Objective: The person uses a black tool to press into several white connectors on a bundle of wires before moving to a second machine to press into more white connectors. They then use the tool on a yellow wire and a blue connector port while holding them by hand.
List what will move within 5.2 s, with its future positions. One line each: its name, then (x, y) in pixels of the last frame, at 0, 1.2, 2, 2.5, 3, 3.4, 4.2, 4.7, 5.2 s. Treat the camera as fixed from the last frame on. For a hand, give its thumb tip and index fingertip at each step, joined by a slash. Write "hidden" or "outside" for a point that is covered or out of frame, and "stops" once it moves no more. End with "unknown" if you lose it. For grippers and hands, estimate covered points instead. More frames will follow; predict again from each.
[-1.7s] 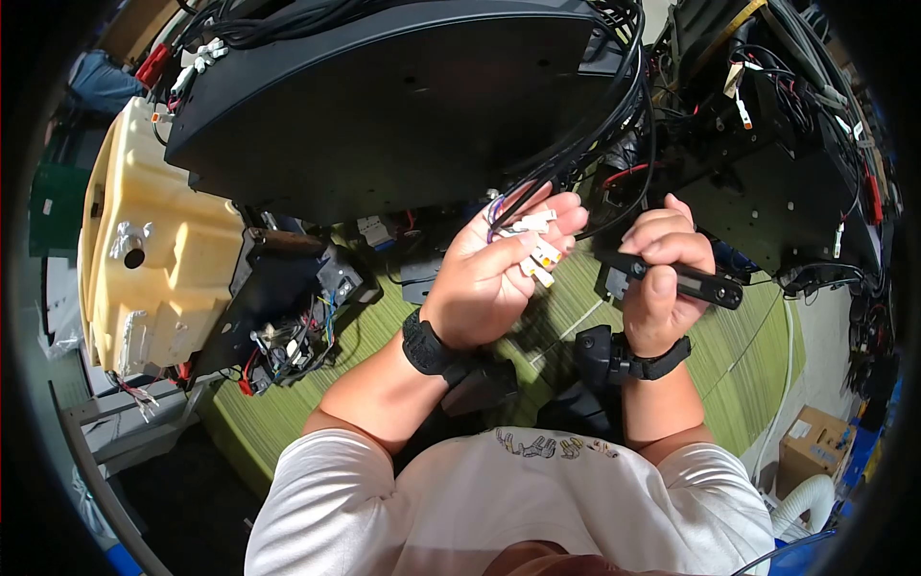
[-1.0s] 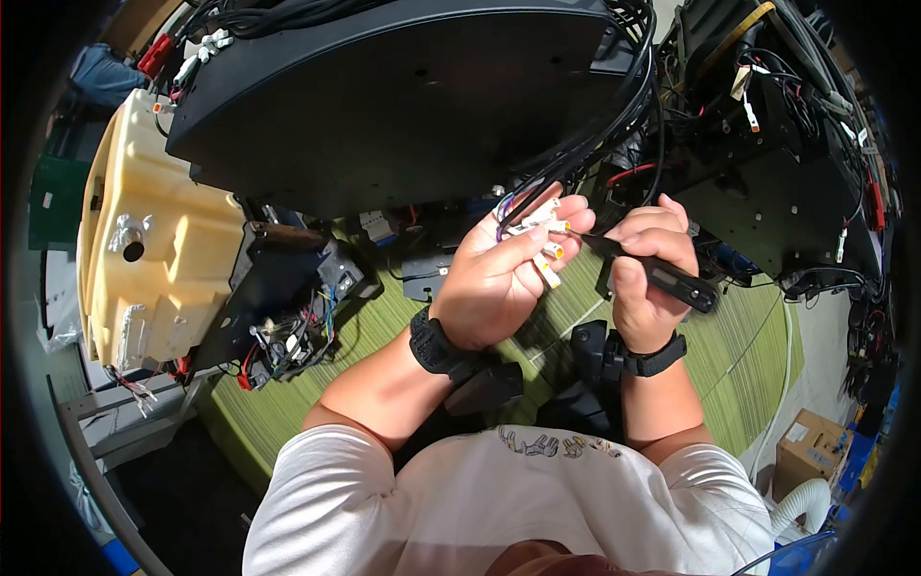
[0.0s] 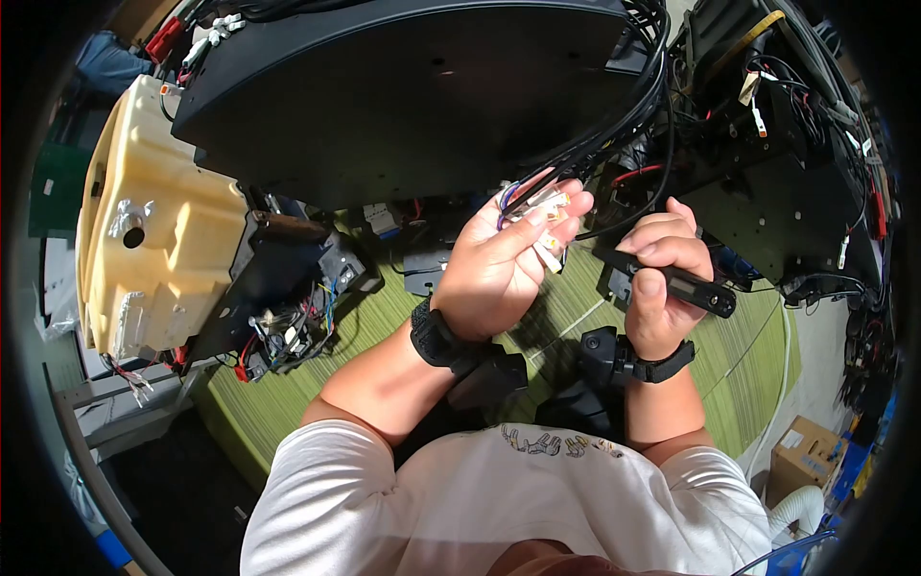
black pen-shaped tool: (673, 281) (648, 292) (732, 297) (710, 256) (723, 260) (734, 263) (747, 267) (744, 267) (736, 264)
wire bundle with white connectors: (545, 226) (551, 215) (590, 270) (582, 240) stops
black cables with small plugs: hidden hidden hidden hidden hidden hidden (582, 204) (571, 229) (575, 228)
left hand: (540, 211)/(554, 176) (544, 218)/(551, 173) (575, 280)/(589, 266) (587, 346)/(593, 343) (576, 351)/(578, 347) (577, 307)/(582, 301) (583, 211)/(575, 196) (573, 217)/(572, 219) (582, 210)/(584, 205)
right hand: (631, 267)/(644, 255) (610, 289)/(628, 270) (758, 291)/(733, 286) (732, 241)/(717, 251) (741, 248)/(731, 252) (750, 252)/(741, 254) (764, 260)/(752, 256) (762, 261)/(751, 256) (752, 255)/(743, 253)

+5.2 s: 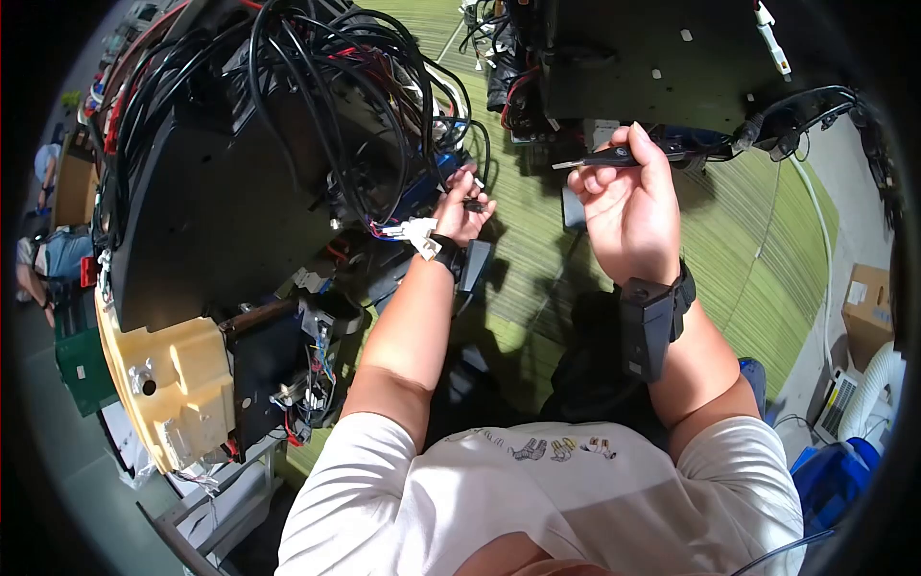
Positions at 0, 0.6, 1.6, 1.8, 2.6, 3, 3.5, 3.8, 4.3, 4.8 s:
black pen-shaped tool: (619, 157) (584, 210) (554, 202) (560, 200) (519, 216) (525, 212) (526, 209) (525, 209) (534, 197) (527, 192)
black cables with small plugs: (473, 197) (521, 250) (504, 246) (503, 244) (488, 241) (488, 238) (490, 238) (494, 240) (499, 226) (491, 226)
left hand: (468, 177)/(472, 169) (501, 206)/(517, 215) (483, 209)/(491, 218) (483, 210)/(491, 217) (476, 204)/(489, 200) (475, 202)/(480, 200) (475, 202)/(485, 201) (481, 206)/(494, 207) (485, 201)/(489, 206) (481, 206)/(479, 212)
right hand: (641, 131)/(620, 136) (555, 198)/(557, 187) (535, 184)/(535, 185) (535, 187)/(537, 186) (483, 221)/(495, 215) (486, 215)/(500, 210) (488, 217)/(500, 210) (488, 219)/(500, 211) (495, 199)/(508, 205) (491, 197)/(507, 201)

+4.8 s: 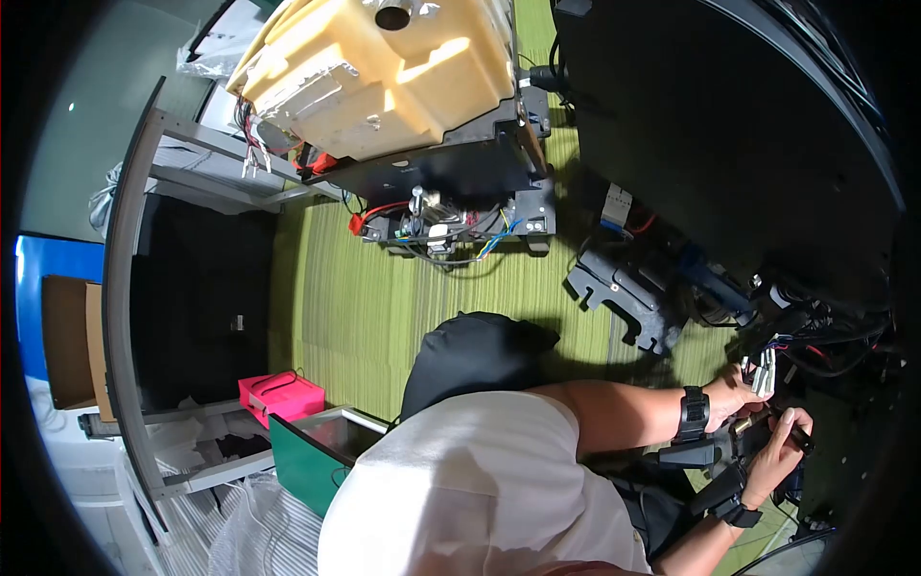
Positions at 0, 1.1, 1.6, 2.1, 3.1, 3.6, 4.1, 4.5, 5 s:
black pen-shaped tool: (799, 436) (797, 446) (796, 441) (803, 446) (722, 422) (696, 394) (558, 303) (482, 217) (370, 159)
black cables with small plugs: (754, 402) (749, 412) (751, 413) (737, 371) hidden hidden hidden hidden hidden
blue-port connector with colored wires: (512, 226) (512, 226) (512, 226) (512, 226) (512, 226) (503, 218) (498, 219) (472, 211) (440, 198)
left hand: (769, 391)/(762, 388) (770, 399)/(763, 395) (768, 400)/(761, 393) (754, 381)/(743, 369) (579, 360)/(567, 357) (497, 232)/(484, 221) (473, 241)/(470, 239) (425, 231)/(445, 229) (369, 194)/(401, 188)
right hand: (792, 412)/(785, 418) (794, 423)/(787, 425) (792, 422)/(787, 423) (802, 419)/(796, 418) (723, 413)/(717, 400) (675, 377)/(685, 370) (537, 291)/(548, 293) (470, 212)/(476, 207) (370, 149)/(378, 147)

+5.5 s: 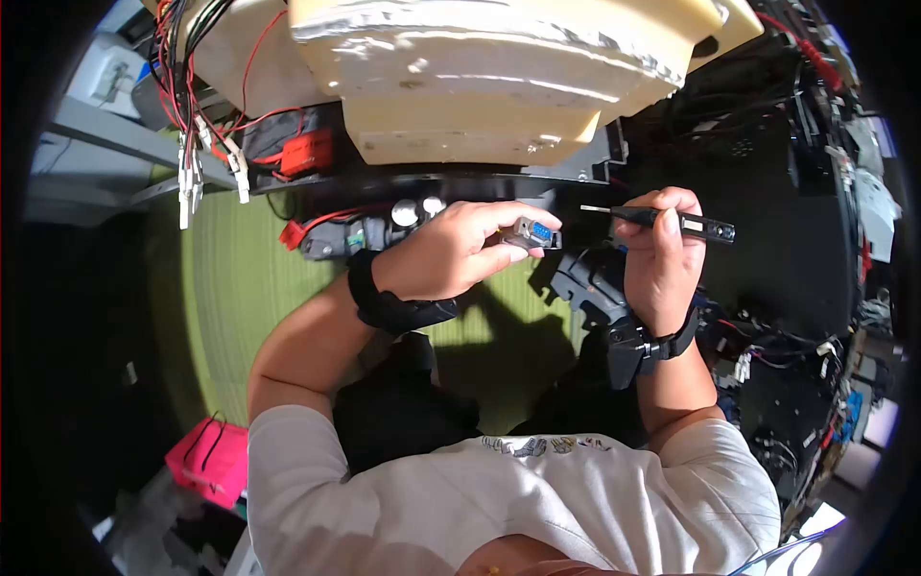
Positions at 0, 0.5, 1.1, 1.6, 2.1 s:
black pen-shaped tool: (673, 223) (684, 242) (682, 260) (675, 277) (675, 282)
blue-port connector with colored wires: (532, 233) (556, 242) (574, 240) (573, 250) (573, 254)
left hand: (520, 252)/(554, 222) (569, 252)/(580, 232) (580, 245)/(597, 225) (576, 254)/(598, 231) (577, 258)/(599, 236)
right hand: (662, 213)/(657, 200) (676, 235)/(665, 224) (656, 260)/(667, 242) (641, 274)/(658, 260) (641, 278)/(659, 264)

